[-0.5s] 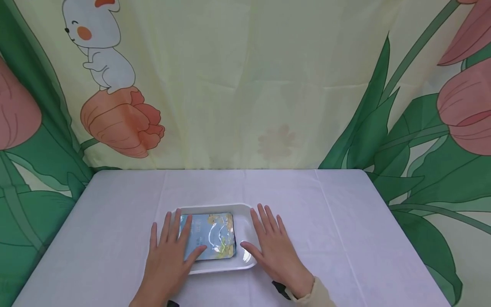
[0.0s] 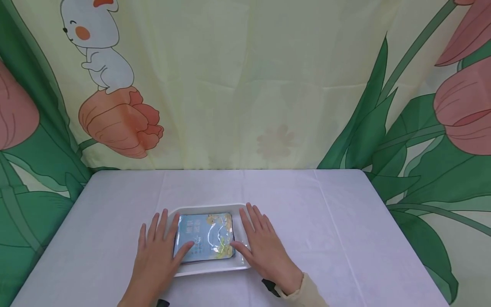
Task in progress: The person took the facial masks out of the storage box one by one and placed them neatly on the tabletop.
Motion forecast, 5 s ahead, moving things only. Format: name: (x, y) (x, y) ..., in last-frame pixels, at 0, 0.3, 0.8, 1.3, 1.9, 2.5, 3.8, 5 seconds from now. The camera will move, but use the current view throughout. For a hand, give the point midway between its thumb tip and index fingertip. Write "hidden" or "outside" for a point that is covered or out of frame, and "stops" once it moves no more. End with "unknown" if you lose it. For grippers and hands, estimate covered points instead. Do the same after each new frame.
left hand: (187, 230) (181, 229) (170, 225) (162, 228) (165, 230) stops
right hand: (238, 227) (234, 227) (229, 227) (227, 230) (227, 231) (226, 232) (224, 233) (220, 231)

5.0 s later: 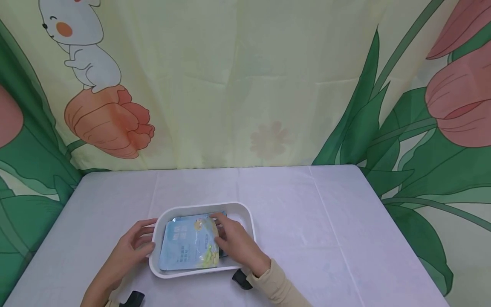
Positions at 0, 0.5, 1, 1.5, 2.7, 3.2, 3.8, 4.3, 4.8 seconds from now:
light blue facial mask packet with yellow flowers: (190, 242) (190, 244) (192, 246) (201, 241) (215, 221) (221, 213) (235, 206) (246, 200) (255, 195)
right hand: (214, 230) (211, 229) (213, 228) (222, 222) (236, 204) (242, 198) (256, 193) (267, 188) (277, 184)

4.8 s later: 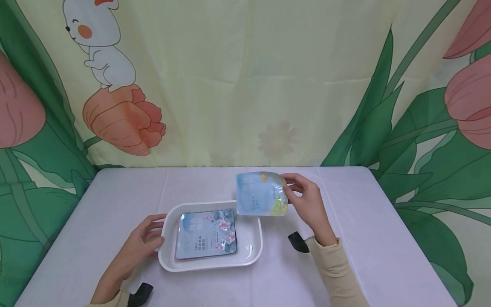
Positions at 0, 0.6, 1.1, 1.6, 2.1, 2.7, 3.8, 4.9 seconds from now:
light blue facial mask packet with yellow flowers: (262, 194) (268, 189) (277, 187) (279, 187) (278, 192) (274, 197) (271, 203) (271, 203)
right hand: (284, 183) (292, 178) (301, 175) (303, 176) (301, 181) (297, 184) (296, 188) (274, 187)

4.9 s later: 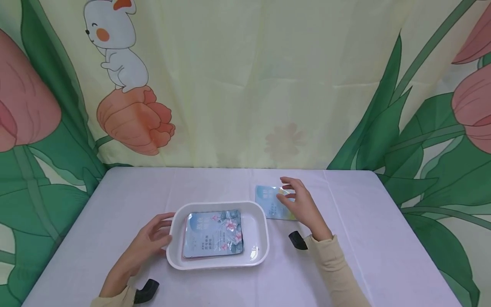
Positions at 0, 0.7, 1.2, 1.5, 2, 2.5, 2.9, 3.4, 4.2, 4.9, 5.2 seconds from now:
right hand: (281, 188) (264, 198) (253, 207) (249, 212) (243, 217) (237, 221) (236, 226) (237, 228) (235, 230) (228, 232) (230, 230)

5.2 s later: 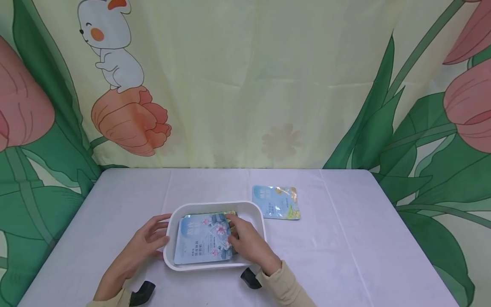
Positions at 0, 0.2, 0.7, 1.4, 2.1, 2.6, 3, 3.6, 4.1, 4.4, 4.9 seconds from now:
blue facial mask packet with pink flowers: (204, 238) (204, 238) (210, 233) (218, 228) (230, 221) (241, 216) (250, 213) (262, 209) (271, 205) (277, 201) (287, 196)
right hand: (228, 229) (229, 227) (233, 221) (239, 218) (250, 214) (263, 207) (273, 204) (284, 201) (295, 197) (301, 194) (312, 189)

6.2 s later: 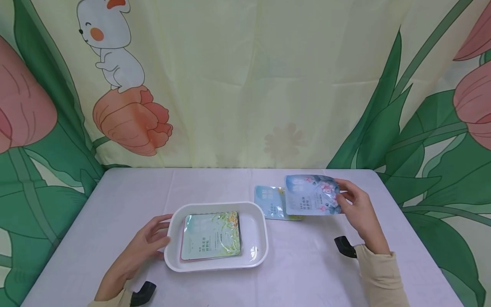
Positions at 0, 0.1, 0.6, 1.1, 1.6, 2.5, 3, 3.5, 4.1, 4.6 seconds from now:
blue facial mask packet with pink flowers: (314, 195) (316, 195) (325, 199) (326, 201) stops
right hand: (339, 187) (341, 187) (349, 190) (351, 192) (352, 195) (349, 199) (348, 198) (342, 194) (330, 191) (307, 195)

